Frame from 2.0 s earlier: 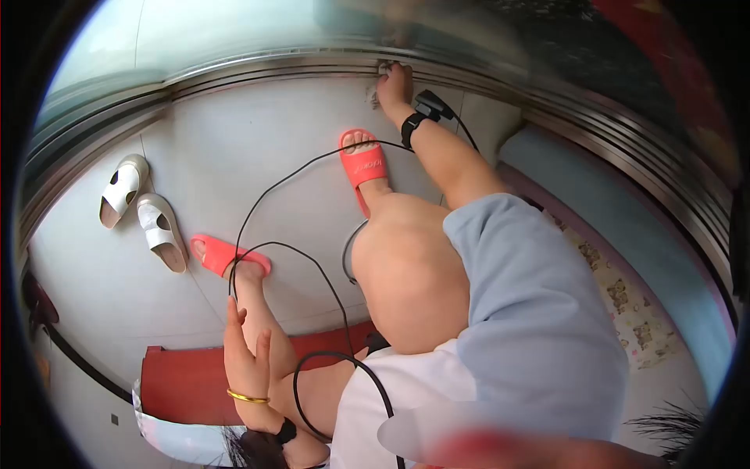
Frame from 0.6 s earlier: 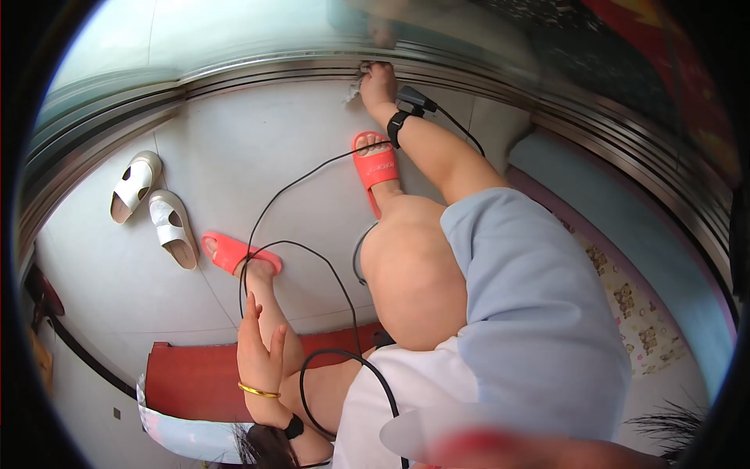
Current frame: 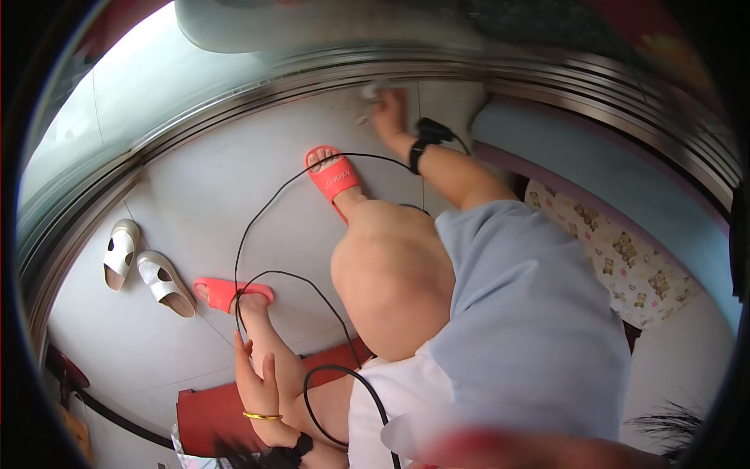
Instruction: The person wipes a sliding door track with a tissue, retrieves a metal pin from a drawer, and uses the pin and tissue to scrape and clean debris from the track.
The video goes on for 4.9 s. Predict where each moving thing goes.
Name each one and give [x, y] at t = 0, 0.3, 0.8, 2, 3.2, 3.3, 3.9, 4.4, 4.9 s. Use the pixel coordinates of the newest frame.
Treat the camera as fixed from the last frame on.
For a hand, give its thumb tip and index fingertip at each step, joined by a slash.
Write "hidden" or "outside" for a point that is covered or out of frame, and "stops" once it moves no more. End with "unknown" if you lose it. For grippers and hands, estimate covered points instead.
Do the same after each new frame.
crumpled white tissue: [369, 101] [414, 108] [268, 123] [148, 185] [297, 99] [282, 105] [150, 167] [320, 94] [159, 164]
left hand: [268, 356]/[236, 333] [274, 353]/[240, 328] [274, 355]/[241, 331] [261, 371]/[227, 351] [265, 358]/[233, 336] stops
right hand: [381, 104]/[378, 97] [414, 113]/[420, 106] [286, 113]/[283, 110] [164, 186]/[156, 186] [303, 90]/[303, 87] [288, 95]/[287, 91] [167, 162]/[166, 160] [331, 94]/[326, 89] [177, 157]/[163, 156]

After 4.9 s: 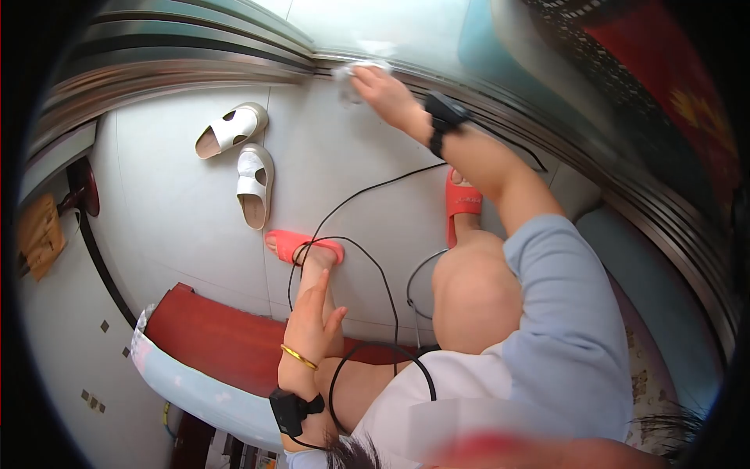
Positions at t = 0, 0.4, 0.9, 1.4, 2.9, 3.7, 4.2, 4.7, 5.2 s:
crumpled white tissue: [348, 82] [350, 63] [525, 129] [577, 165] [479, 123] [467, 130] [426, 150] stops
left hand: [343, 311]/[325, 271] [337, 309]/[321, 271] [339, 305]/[323, 268] [358, 302]/[341, 265] [340, 309]/[325, 275] [343, 309]/[328, 274] [331, 308]/[314, 277] [343, 347]/[323, 323] [343, 344]/[328, 318]
right hand: [368, 90]/[357, 79] [360, 80]/[355, 69] [534, 139]/[531, 128] [571, 169]/[573, 168] [485, 119]/[486, 114] [476, 137]/[478, 128] [457, 147]/[457, 126] outside [311, 305]/[294, 294]

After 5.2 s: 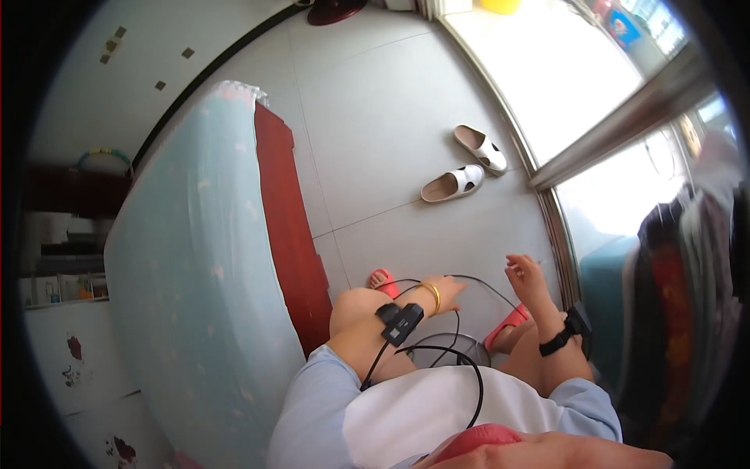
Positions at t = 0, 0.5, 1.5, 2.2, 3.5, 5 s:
left hand: [456, 309]/[462, 287] [433, 296]/[435, 277] outside [108, 71]/[110, 77] [73, 212]/[74, 219] [79, 266]/[80, 267]
right hand: [508, 269]/[507, 255] [490, 286]/[485, 276] outside [174, 4]/[176, 2] [70, 185]/[69, 187] [77, 243]/[78, 242]

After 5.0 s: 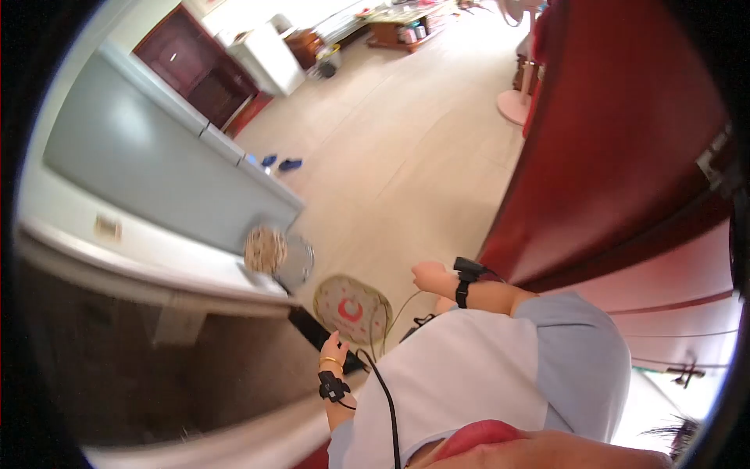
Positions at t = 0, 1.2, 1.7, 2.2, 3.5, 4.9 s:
wooden drawer: hidden hidden hidden [507, 38] [526, 69] [516, 57]
left hand: [348, 343]/[336, 333] [326, 84]/[326, 81] [364, 72]/[364, 75] [425, 24]/[426, 25] [495, 48]/[498, 51] [494, 54]/[496, 57]
right hand: [416, 281]/[420, 278] [437, 133]/[439, 138] [437, 36]/[440, 39] [475, 61]/[477, 65] [523, 69]/[525, 71] [509, 65]/[510, 67]

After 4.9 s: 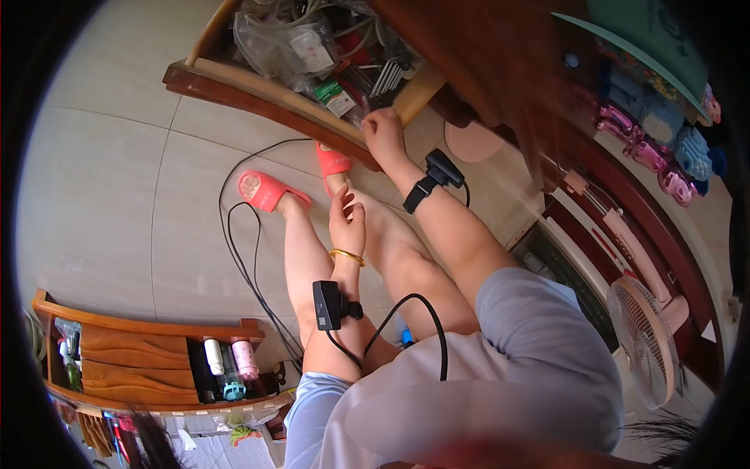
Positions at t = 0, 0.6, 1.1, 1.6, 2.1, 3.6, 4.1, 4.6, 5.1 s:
black holder of metal pins: [388, 79] [387, 79] [386, 80] [383, 103] [377, 98] [395, 81] [444, 122] hidden hidden
thin metal pin: hidden hidden hidden hidden hidden hidden [372, 219] outside hidden
left hand: [358, 205]/[346, 187] [359, 204]/[348, 185] [359, 201]/[348, 184] [361, 196]/[350, 179] [366, 180]/[367, 154] [345, 22]/[341, 17] [353, 231]/[352, 221] outside [579, 419]/[578, 418]
right hand: [366, 122]/[368, 117] [394, 86]/[394, 86] [394, 83]/[394, 84] [399, 118]/[400, 120] [388, 124]/[391, 123] [368, 112]/[374, 110] [434, 196]/[432, 190] [473, 290]/[470, 292] [557, 386]/[560, 382]

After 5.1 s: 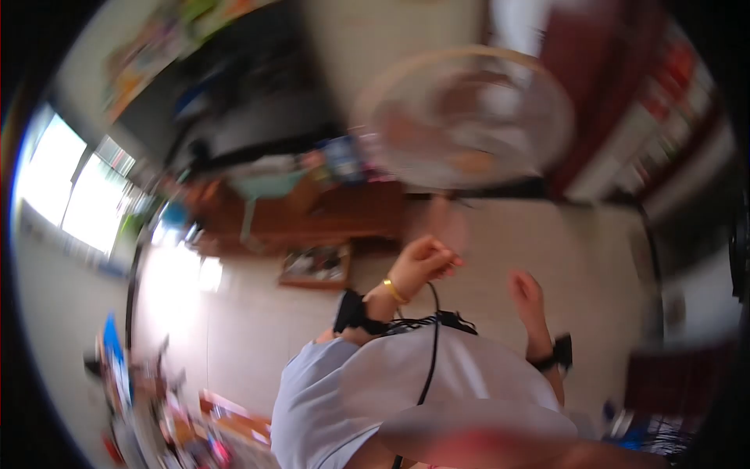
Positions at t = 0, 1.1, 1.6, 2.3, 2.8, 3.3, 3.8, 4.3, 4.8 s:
thin metal pin: hidden hidden [698, 215] [669, 155] [638, 102] [612, 68] [588, 43] [577, 33] [549, 12]
left hand: [448, 251]/[446, 254] [686, 236]/[687, 239] [694, 198]/[694, 200] [673, 129]/[672, 130] [641, 86]/[640, 86] [611, 57]/[610, 57] [577, 36]/[576, 37] [560, 20]/[559, 21] [535, 11]/[534, 11]
right hand: [511, 281]/[509, 275] [678, 332]/[676, 331] [699, 217]/[697, 217] [671, 157]/[670, 158] [647, 106]/[645, 106] [623, 79]/[622, 80] [590, 45]/[589, 45] [577, 33]/[576, 34] [550, 13]/[550, 14]

